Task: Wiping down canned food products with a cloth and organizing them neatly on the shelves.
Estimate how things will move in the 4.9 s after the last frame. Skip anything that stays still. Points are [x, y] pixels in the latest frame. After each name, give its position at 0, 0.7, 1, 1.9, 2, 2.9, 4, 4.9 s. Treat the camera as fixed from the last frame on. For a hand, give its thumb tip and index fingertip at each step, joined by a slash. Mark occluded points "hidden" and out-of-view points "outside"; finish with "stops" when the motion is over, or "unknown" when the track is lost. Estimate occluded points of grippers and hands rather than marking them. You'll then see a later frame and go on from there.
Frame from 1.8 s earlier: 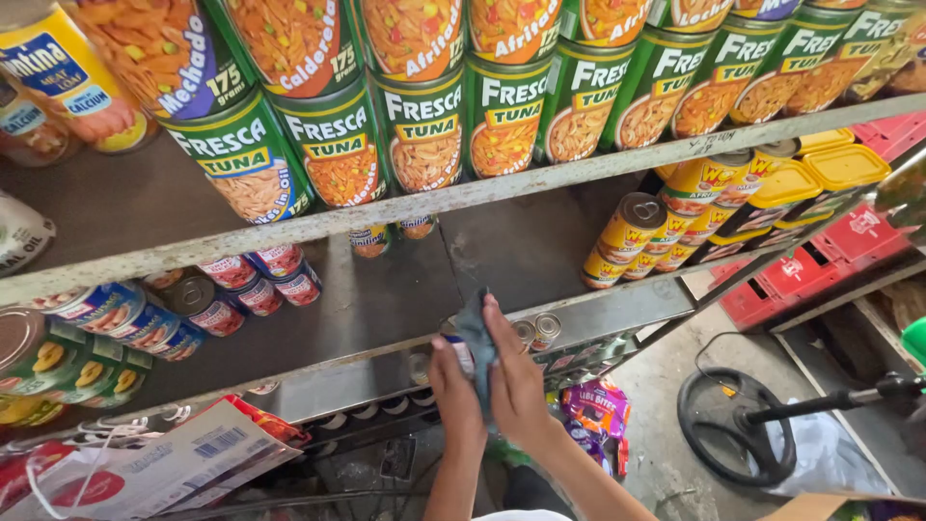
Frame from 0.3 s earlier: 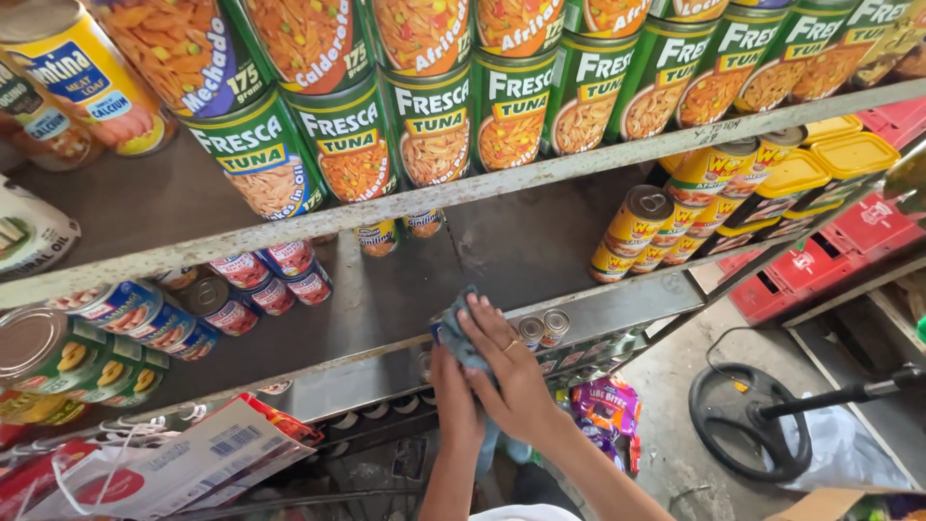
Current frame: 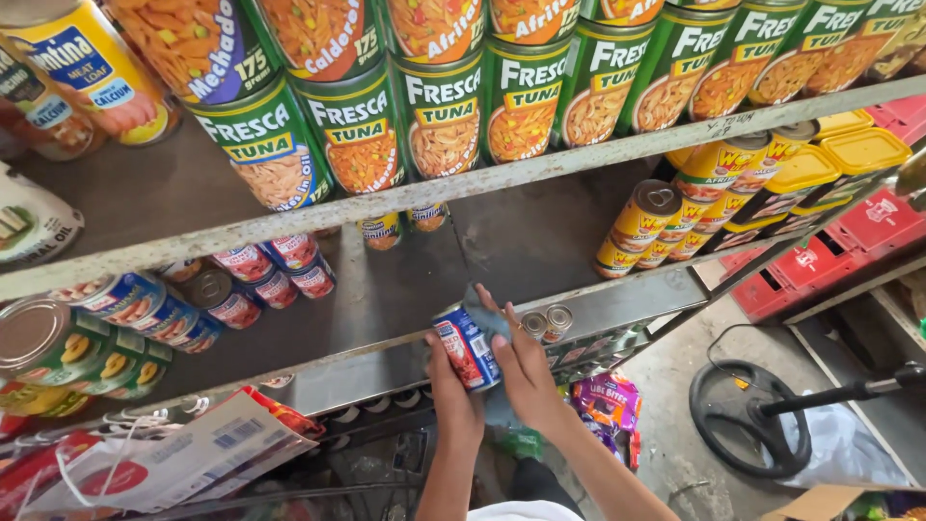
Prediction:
blue-grey cloth: [488, 318] [501, 376] [512, 374] [497, 409] [506, 394] [494, 367] [485, 335] [505, 353]
left hand: [426, 338]/[458, 324] [434, 338]/[464, 318] [426, 330]/[466, 325] [421, 332]/[456, 327] [418, 333]/[455, 326] [427, 340]/[462, 333] [447, 343]/[479, 323] [473, 339]/[485, 335]
right hand: [497, 339]/[488, 298] [507, 341]/[494, 313] [518, 372]/[506, 331] [498, 389]/[483, 339] [505, 375]/[496, 320] [503, 379]/[482, 343] [490, 349]/[487, 309] [510, 342]/[496, 319]

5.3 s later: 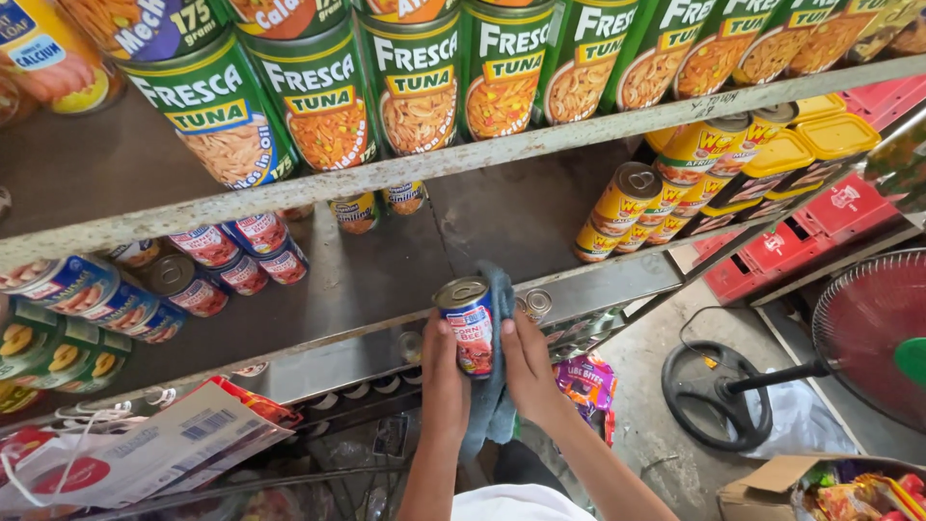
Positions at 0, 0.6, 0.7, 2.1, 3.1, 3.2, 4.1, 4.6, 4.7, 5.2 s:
blue-grey cloth: [496, 362] [520, 349] [524, 355] [593, 292] [603, 287] [604, 289] [595, 298] [379, 369] [348, 425] [315, 351]
blue and red corned beef can: [467, 329] [479, 325] [484, 324] [507, 324] [573, 240] [576, 238] [563, 237] stops
left hand: [438, 326]/[450, 302] [477, 333]/[465, 299] [493, 334]/[472, 300] [502, 323]/[497, 306] [586, 249]/[562, 225] [589, 248]/[565, 222] [564, 275]/[546, 246] [336, 347]/[334, 330] [281, 363]/[279, 346] [215, 253]/[129, 242]
right hand: [509, 328]/[504, 309] [562, 305]/[535, 299] [562, 304]/[540, 302] [596, 289]/[597, 294] [584, 280]/[593, 247] [586, 283]/[593, 248] [576, 289]/[579, 281] [365, 382]/[358, 331] [318, 388]/[312, 325] [254, 257]/[288, 194]

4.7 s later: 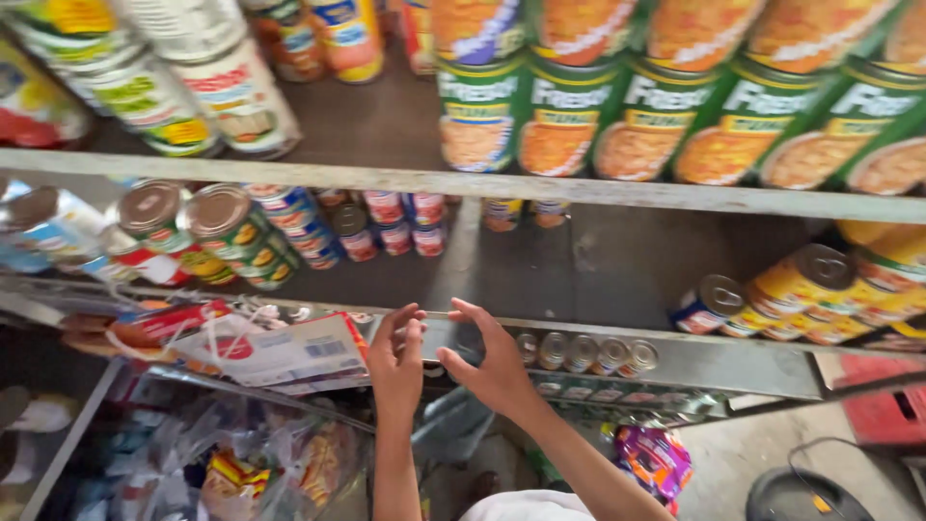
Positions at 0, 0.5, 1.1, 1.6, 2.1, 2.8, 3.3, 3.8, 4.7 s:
blue-grey cloth: [454, 398] [441, 324] [479, 365] [638, 412] [530, 410] [416, 328] [444, 354] [522, 394] [647, 360]
blue and red corned beef can: [425, 208] [433, 207] [518, 270] [644, 299] [628, 298] stops
blue and red corned beef can: [382, 207] [388, 207] [468, 269] [598, 294] [584, 296] stops
row of three corned beef cans: [394, 237] [394, 237] [394, 237] [394, 237] [394, 237] [394, 228] [416, 249] [486, 280] [491, 283]
left hand: [413, 323]/[415, 308] [397, 216]/[344, 188] [481, 285]/[443, 243] [604, 315]/[585, 276] [478, 296]/[469, 279] [382, 246]/[369, 220] [396, 265]/[398, 245] [467, 289]/[475, 273] [620, 392]/[622, 363]
right hand: [440, 356]/[452, 301] [422, 228]/[466, 184] [497, 286]/[535, 255] [626, 322]/[660, 305] [553, 351]/[563, 334] [408, 244]/[404, 211] [428, 267]/[435, 226] [505, 303]/[520, 260] [652, 359]/[674, 336]

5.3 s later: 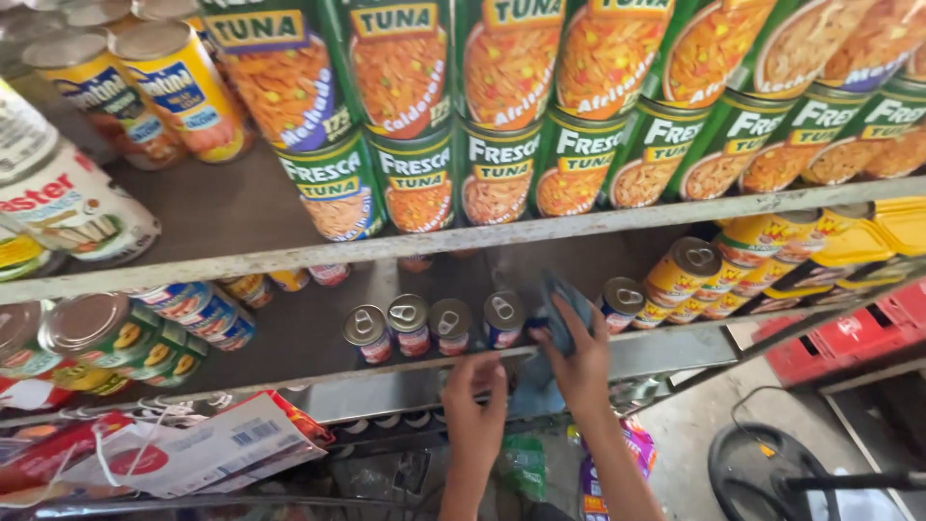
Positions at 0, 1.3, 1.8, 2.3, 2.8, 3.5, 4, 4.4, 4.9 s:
blue-grey cloth: [557, 333] [510, 465] [528, 436] [515, 407] [510, 402] [545, 400] [612, 391] [671, 424] [621, 371]
blue and red corned beef can: [547, 321] [476, 393] [480, 425] [516, 429] [504, 424] [519, 395] [597, 415] [580, 402] [588, 412]
left hand: [499, 366]/[496, 356] [505, 394]/[471, 366] [498, 438]/[475, 393] [545, 452]/[525, 389] [540, 420]/[529, 402] [548, 412]/[532, 385] [630, 433]/[615, 385] [573, 393]/[576, 393] [558, 396]/[579, 378]
right hand: [533, 337]/[550, 296] [517, 406]/[510, 401] [533, 395]/[528, 360] [494, 445]/[514, 412] [499, 426]/[511, 407] [507, 416]/[538, 395] [619, 415]/[609, 396] [724, 382]/[684, 366] [633, 394]/[616, 351]

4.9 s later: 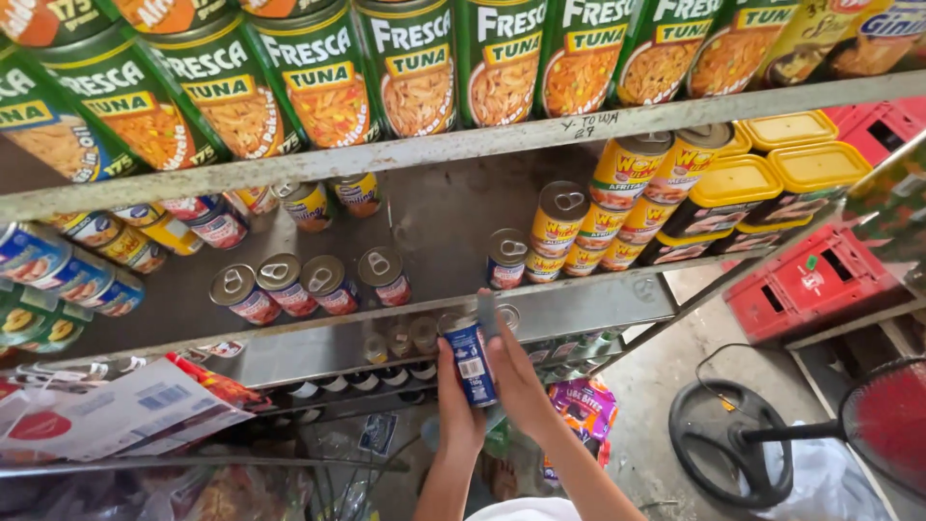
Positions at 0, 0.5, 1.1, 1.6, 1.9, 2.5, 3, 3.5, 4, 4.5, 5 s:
blue-grey cloth: [489, 318] [462, 338] [515, 350] [499, 315] [505, 370] [514, 358] [514, 348] [522, 360] [517, 341] [462, 355] [470, 358]
blue and red corned beef can: [470, 362] [455, 354] [486, 353] [476, 348] [484, 352] [487, 356] [489, 354] [498, 356] [498, 356] [452, 320] [451, 327]
left hand: [440, 346]/[468, 330] [436, 342]/[447, 324] [451, 333]/[479, 339] [497, 335]/[480, 322] [467, 329]/[462, 306] [487, 344]/[475, 334] [452, 337]/[481, 329] [475, 341]/[492, 334] [479, 339]/[498, 328] [428, 327]/[454, 326] [420, 324]/[466, 315]
right hand: [494, 340]/[490, 300] [472, 385]/[448, 337] [515, 358]/[519, 309] [510, 329]/[499, 283] [524, 331]/[497, 303] [537, 331]/[506, 312] [527, 332]/[507, 300] [538, 331]/[530, 303] [527, 329]/[512, 310] [491, 376]/[475, 364] [495, 396]/[464, 372]

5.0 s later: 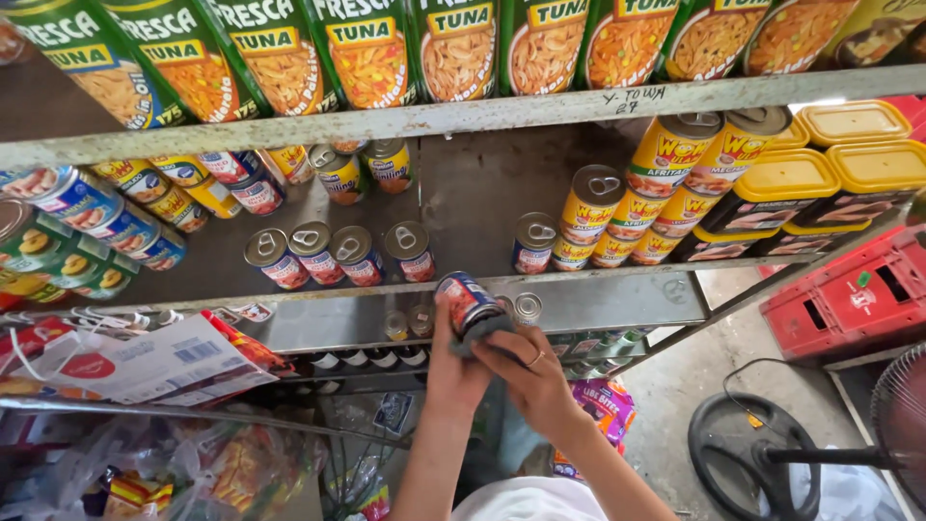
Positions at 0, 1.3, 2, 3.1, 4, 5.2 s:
blue-grey cloth: [485, 336] [521, 382] [536, 316] [520, 345] [546, 327] [546, 331]
blue and red corned beef can: [469, 305] [496, 333] [541, 355] [506, 360] [524, 356] [490, 291]
left hand: [439, 300]/[485, 295] [494, 323]/[508, 308] [567, 387]/[542, 313] [542, 387]/[511, 311] [544, 358]/[505, 326] [509, 304]/[487, 280]
right hand: [507, 376]/[478, 348] [520, 310]/[520, 285] [566, 298]/[537, 285] [545, 339]/[510, 312] [544, 339]/[540, 304] [537, 325]/[521, 300]

